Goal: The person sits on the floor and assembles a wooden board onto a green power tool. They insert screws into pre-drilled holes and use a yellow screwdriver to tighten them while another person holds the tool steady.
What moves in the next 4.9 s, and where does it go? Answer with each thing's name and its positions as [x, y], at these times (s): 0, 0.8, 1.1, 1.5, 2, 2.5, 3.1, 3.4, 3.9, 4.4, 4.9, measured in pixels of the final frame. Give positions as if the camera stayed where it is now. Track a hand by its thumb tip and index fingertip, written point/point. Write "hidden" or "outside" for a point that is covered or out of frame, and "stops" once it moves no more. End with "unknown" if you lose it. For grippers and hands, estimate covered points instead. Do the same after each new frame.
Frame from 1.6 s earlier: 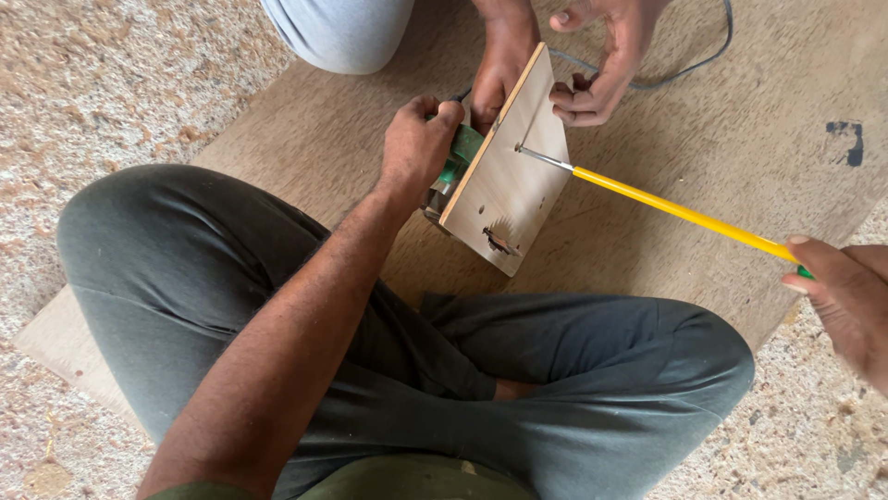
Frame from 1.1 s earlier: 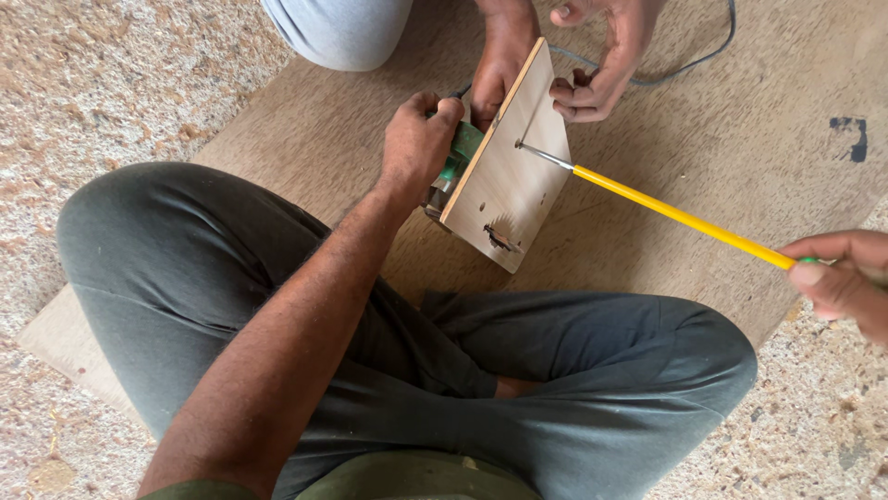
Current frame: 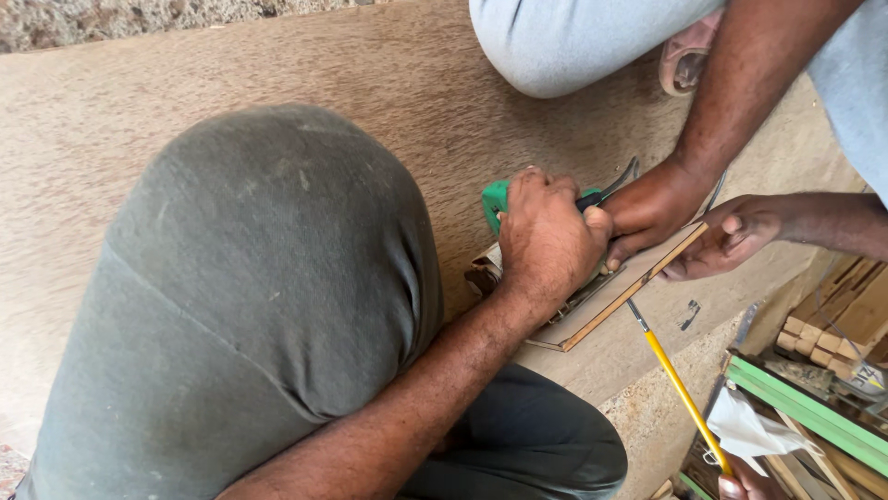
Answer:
yellow screwdriver with green handle: [683, 392] [715, 398] [725, 399] [731, 401] [732, 403] [733, 404] [732, 403] [733, 404] [728, 404] stops
right hand: [718, 448]/[713, 447] [749, 465]/[730, 443] [771, 464]/[753, 446] [782, 469]/[767, 448] [783, 484]/[765, 462] [788, 479]/[766, 464] [788, 483]/[761, 472] [786, 481]/[763, 471] [782, 478]/[755, 470] [777, 475]/[754, 471] [759, 465]/[738, 459]

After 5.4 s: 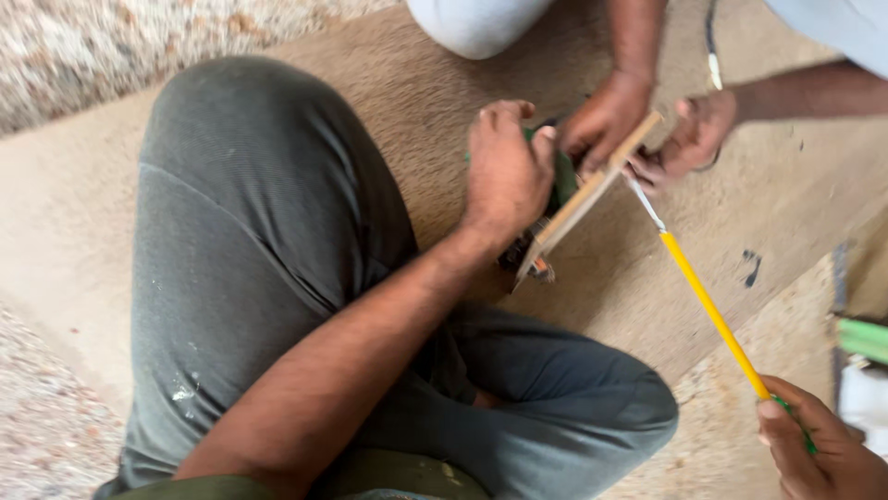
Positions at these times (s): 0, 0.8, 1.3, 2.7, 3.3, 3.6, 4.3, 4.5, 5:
yellow screwdriver with green handle: [715, 314] [663, 360] [649, 352] [634, 370] [628, 320] [596, 306] [576, 309] [573, 312] [580, 321]
wooden board mounted on green power tool: [576, 204] [601, 201] [657, 232] [518, 213] [604, 199] [609, 197] [590, 195] stops
left hand: [551, 127]/[531, 106] [559, 208]/[570, 202] [685, 208]/[678, 200] [547, 303]/[550, 261] [665, 133]/[645, 116] [667, 135]/[648, 118] [657, 137]/[625, 128] [664, 147]/[632, 133] [650, 150]/[623, 133]
right hand: [763, 412]/[760, 386] [690, 442]/[706, 411] [685, 431]/[701, 407] [647, 365]/[651, 343] [678, 381]/[665, 395] [646, 367]/[638, 372] [618, 375]/[615, 383] [621, 362]/[607, 374] [614, 387]/[622, 369]

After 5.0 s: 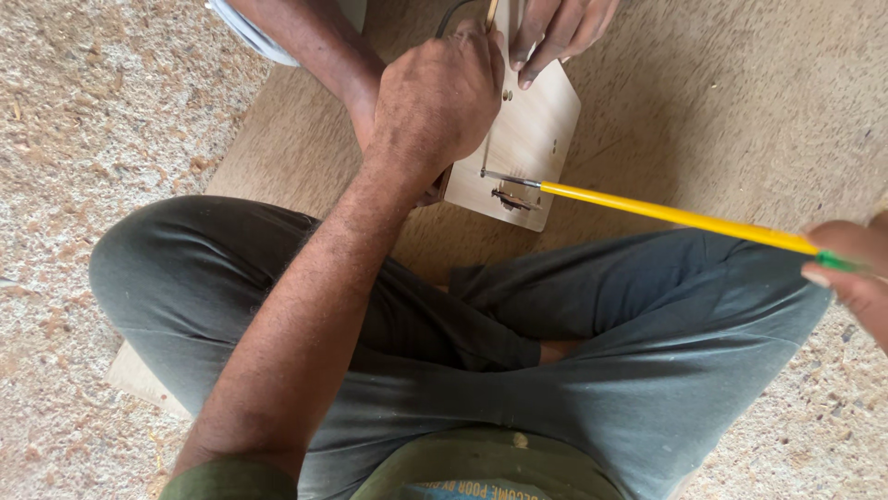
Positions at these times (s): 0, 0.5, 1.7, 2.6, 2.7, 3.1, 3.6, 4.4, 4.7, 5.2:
yellow screwdriver with green handle: [690, 219] [689, 223] [685, 227] [686, 232] [686, 231] [695, 233] [744, 254] hidden hidden [817, 106]
wooden board mounted on green power tool: [513, 128] [517, 131] [517, 136] [518, 138] [518, 137] [521, 139] [507, 120] [481, 112] [493, 114] [510, 106]
left hand: [492, 46]/[469, 54] [496, 48]/[475, 54] [501, 55]/[477, 69] [501, 55]/[478, 71] [503, 54]/[479, 71] [509, 53]/[485, 71] [486, 27]/[464, 40] [447, 161]/[437, 148] [464, 153]/[449, 144] [473, 133]/[450, 121]
right hand: [800, 271]/[801, 239] [810, 281]/[800, 246] [800, 281]/[801, 249] [811, 278]/[807, 263] [812, 277]/[807, 263] [832, 274]/[814, 265] [815, 298]/[814, 278] [708, 310]/[710, 308] [718, 336]/[714, 333] [788, 251]/[792, 236]

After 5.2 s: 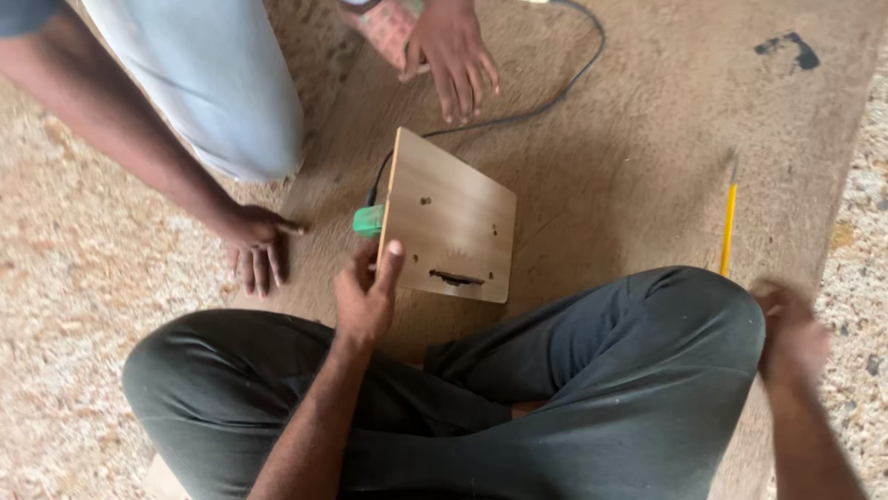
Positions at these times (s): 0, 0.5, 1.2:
wooden board mounted on green power tool: [441, 219] [414, 226] [414, 226]
left hand: [396, 248]/[389, 239] [350, 178]/[346, 188] [271, 194]/[272, 189]
right hand: [760, 307]/[763, 291] [493, 226]/[506, 210] [503, 240]/[511, 237]

